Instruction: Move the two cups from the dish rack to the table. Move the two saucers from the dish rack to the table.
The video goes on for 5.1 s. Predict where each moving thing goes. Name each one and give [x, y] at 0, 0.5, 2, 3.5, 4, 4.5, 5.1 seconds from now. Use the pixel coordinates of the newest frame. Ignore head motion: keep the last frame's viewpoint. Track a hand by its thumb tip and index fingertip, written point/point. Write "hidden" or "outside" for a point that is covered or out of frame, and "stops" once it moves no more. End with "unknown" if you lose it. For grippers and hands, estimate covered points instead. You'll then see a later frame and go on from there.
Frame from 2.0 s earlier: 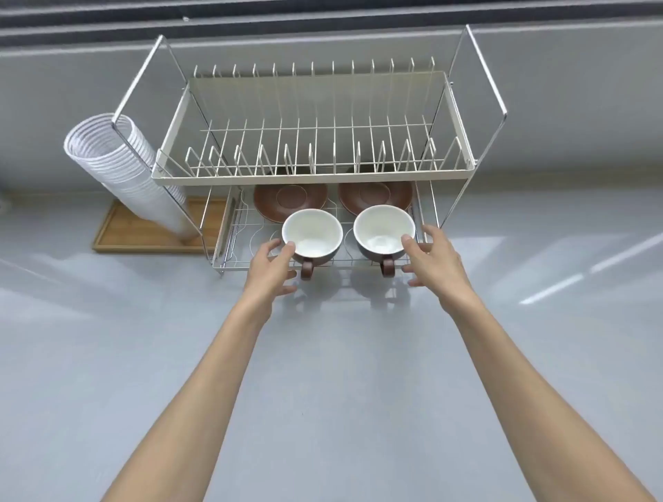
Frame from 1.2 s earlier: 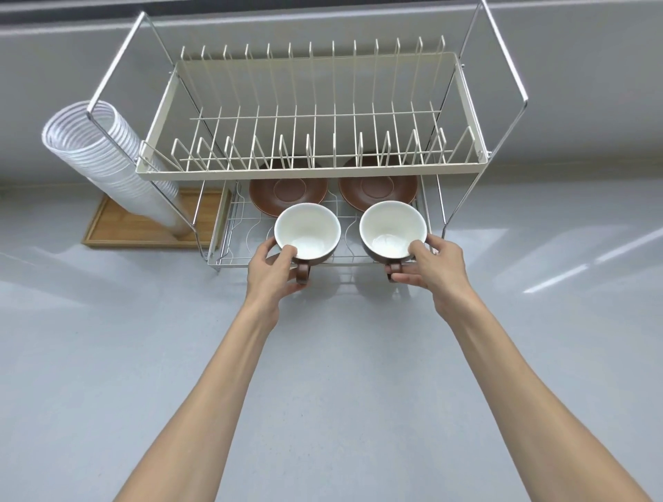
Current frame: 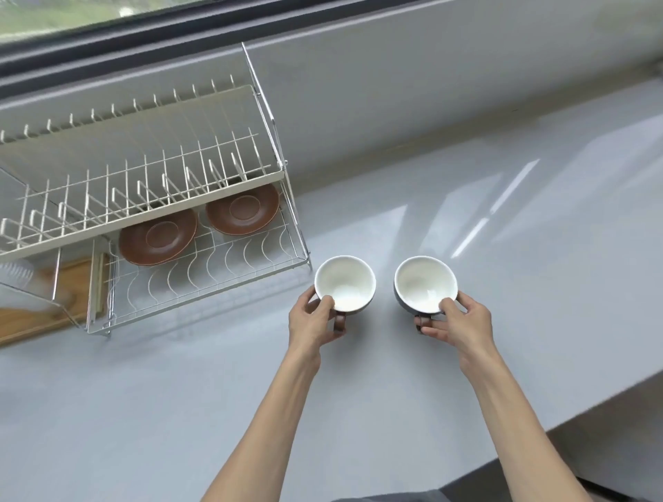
brown cup with white interior: [345, 286] [365, 270] [361, 274] stops
brown cup with white interior: [425, 287] [437, 275] stops
brown saucer: [243, 207] [243, 207] [243, 207] [243, 207] [239, 206] [235, 228] [256, 319]
left hand: [329, 306]/[325, 285] [351, 291]/[345, 272] [265, 321]/[259, 297] [216, 202]/[202, 207] [216, 199]/[201, 206] [206, 216]/[191, 218] [216, 307]/[202, 294]
right hand: [443, 308]/[435, 292] [454, 295]/[449, 281] [337, 304]/[344, 280] [241, 193]/[257, 181] [254, 216]/[271, 206] [237, 205]/[261, 203] [278, 288]/[290, 279]

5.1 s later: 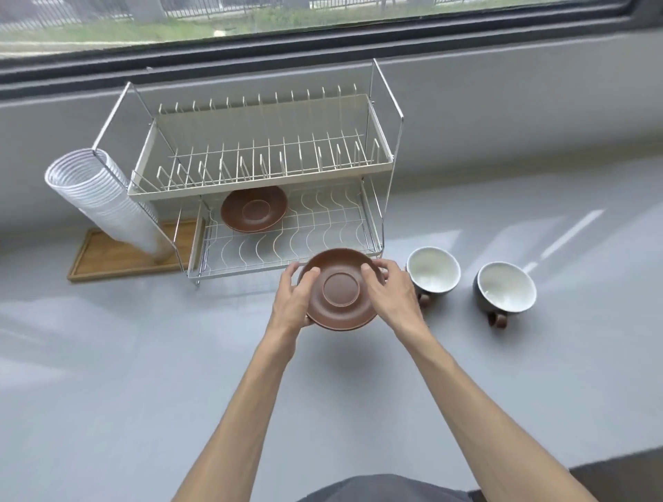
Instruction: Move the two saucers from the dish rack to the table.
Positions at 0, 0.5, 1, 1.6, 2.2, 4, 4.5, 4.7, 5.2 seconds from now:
brown saucer: [341, 289] [419, 364] [482, 389] [489, 382] stops
brown saucer: [254, 209] [254, 209] [254, 209] [254, 209] [254, 209] [256, 208] [259, 215] [265, 223] [302, 277]
left hand: [316, 267]/[298, 258] [403, 337]/[383, 319] [481, 364]/[454, 343] [486, 366]/[471, 349] [437, 377]/[425, 352] [230, 194]/[220, 199] [237, 192]/[227, 195] [242, 199]/[234, 205] [279, 257]/[275, 250]
right hand: [365, 265]/[371, 263] [458, 349]/[459, 345] [531, 382]/[526, 381] [534, 376]/[529, 376] [467, 363]/[476, 349] [269, 205]/[285, 199] [266, 193]/[282, 194] [273, 203]/[287, 209] [320, 255]/[327, 255]

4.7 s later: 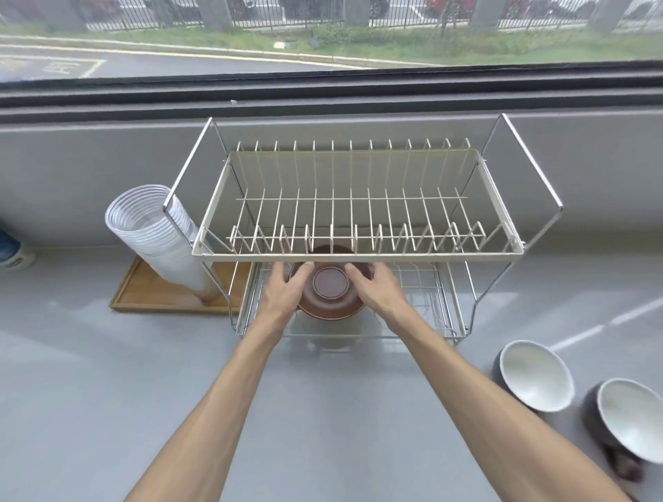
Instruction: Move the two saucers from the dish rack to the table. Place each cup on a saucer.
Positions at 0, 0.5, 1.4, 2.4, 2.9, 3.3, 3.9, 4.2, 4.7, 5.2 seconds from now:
brown cup with white interior: [629, 422] [629, 422] [629, 422] [629, 422] [629, 422] [625, 418] [631, 424] outside outside outside
brown saucer: [330, 283] [376, 370] [470, 489] [462, 475] stops
left hand: [314, 261]/[299, 258] [358, 351]/[350, 336] [468, 464]/[453, 446] [510, 462]/[482, 417] outside/[626, 391] outside/[620, 380] outside/[624, 391] outside/[648, 419] outside outside
right hand: [346, 265]/[356, 267] [409, 357]/[409, 345] [519, 492]/[508, 478] [592, 498]/[585, 463] outside outside outside outside outside outside

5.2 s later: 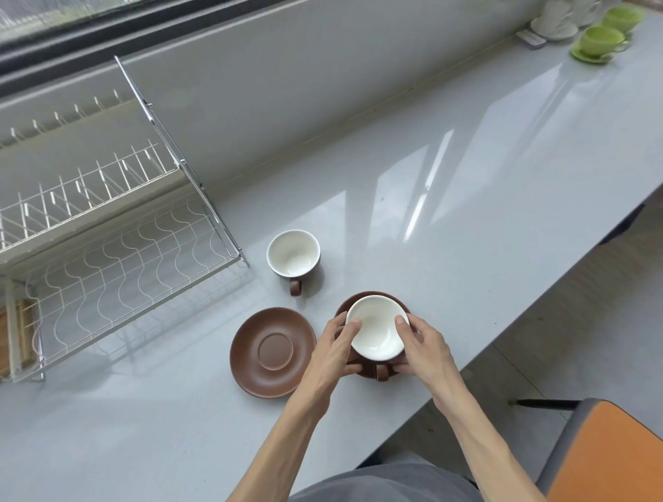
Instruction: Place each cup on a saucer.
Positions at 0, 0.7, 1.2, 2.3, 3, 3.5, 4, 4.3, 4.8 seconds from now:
brown cup with white interior: [293, 256] [293, 256] [293, 256] [292, 256] [272, 306] [257, 353] [264, 355] [262, 351] [268, 349]
left hand: [359, 316]/[353, 309] [350, 318]/[342, 307] [278, 295]/[267, 271] [274, 248]/[269, 247] [248, 298]/[249, 290] [229, 344]/[235, 332] [236, 346]/[240, 340] [234, 343]/[239, 333] [226, 346]/[231, 336]
right hand: [396, 316]/[391, 318] [393, 305]/[398, 295] [320, 273]/[328, 257] [301, 243]/[302, 247] [280, 292]/[281, 300] [267, 337]/[264, 338] [275, 338]/[274, 336] [274, 334]/[270, 336] [294, 328]/[292, 319]

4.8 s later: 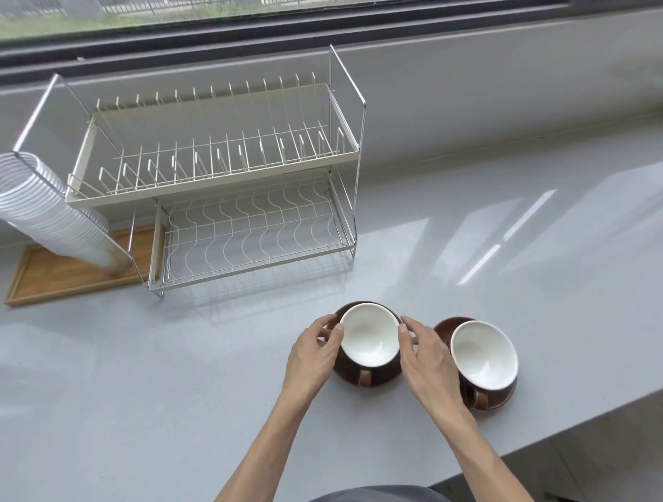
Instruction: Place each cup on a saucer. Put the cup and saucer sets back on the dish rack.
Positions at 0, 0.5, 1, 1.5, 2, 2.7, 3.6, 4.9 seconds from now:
brown cup with white interior: [370, 337] [369, 337] [343, 319] [305, 267] [291, 213] [293, 198] stops
brown saucer: [368, 345] [368, 345] [345, 334] [311, 285] [294, 228] [295, 211] stops
left hand: [339, 321]/[338, 314] [344, 319]/[346, 313] [314, 311]/[318, 303] [280, 262]/[281, 256] [269, 204]/[269, 205] [273, 188]/[275, 193] [289, 235]/[283, 223] [454, 346]/[431, 320]
right hand: [404, 326]/[398, 318] [400, 328]/[387, 328] [370, 298]/[356, 303] [333, 246]/[319, 256] [315, 193]/[311, 212] [319, 185]/[316, 191] [315, 224]/[321, 222] [501, 353]/[511, 341]

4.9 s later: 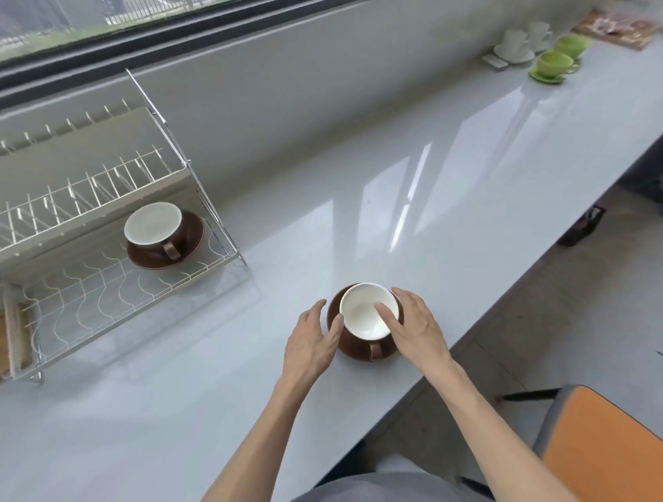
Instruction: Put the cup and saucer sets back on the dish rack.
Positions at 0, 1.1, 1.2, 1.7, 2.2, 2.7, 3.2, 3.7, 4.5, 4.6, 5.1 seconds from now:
brown cup with white interior: [369, 314] [342, 321] [330, 322] [248, 335] [179, 337] [118, 321] [63, 289] [56, 282] [41, 284] stops
brown saucer: [366, 323] [345, 332] [334, 332] [260, 343] [196, 346] [134, 335] [71, 302] [56, 294] [26, 296] stops
left hand: [341, 314]/[322, 298] [318, 324]/[316, 311] [306, 327]/[306, 314] [219, 345]/[219, 328] [147, 352]/[150, 336] [86, 339]/[88, 324] [28, 302]/[33, 290] [24, 296]/[39, 296] [41, 309]/[42, 307] [50, 308]/[54, 310] [115, 251]/[101, 232]
right hand: [379, 304]/[391, 291] [370, 305]/[357, 295] [358, 305]/[345, 296] [275, 309]/[264, 304] [203, 306]/[191, 307] [140, 290]/[129, 290] [86, 260]/[84, 259] [83, 257]/[90, 270] [88, 272]/[102, 277] [100, 276]/[117, 282] [143, 235]/[148, 223]

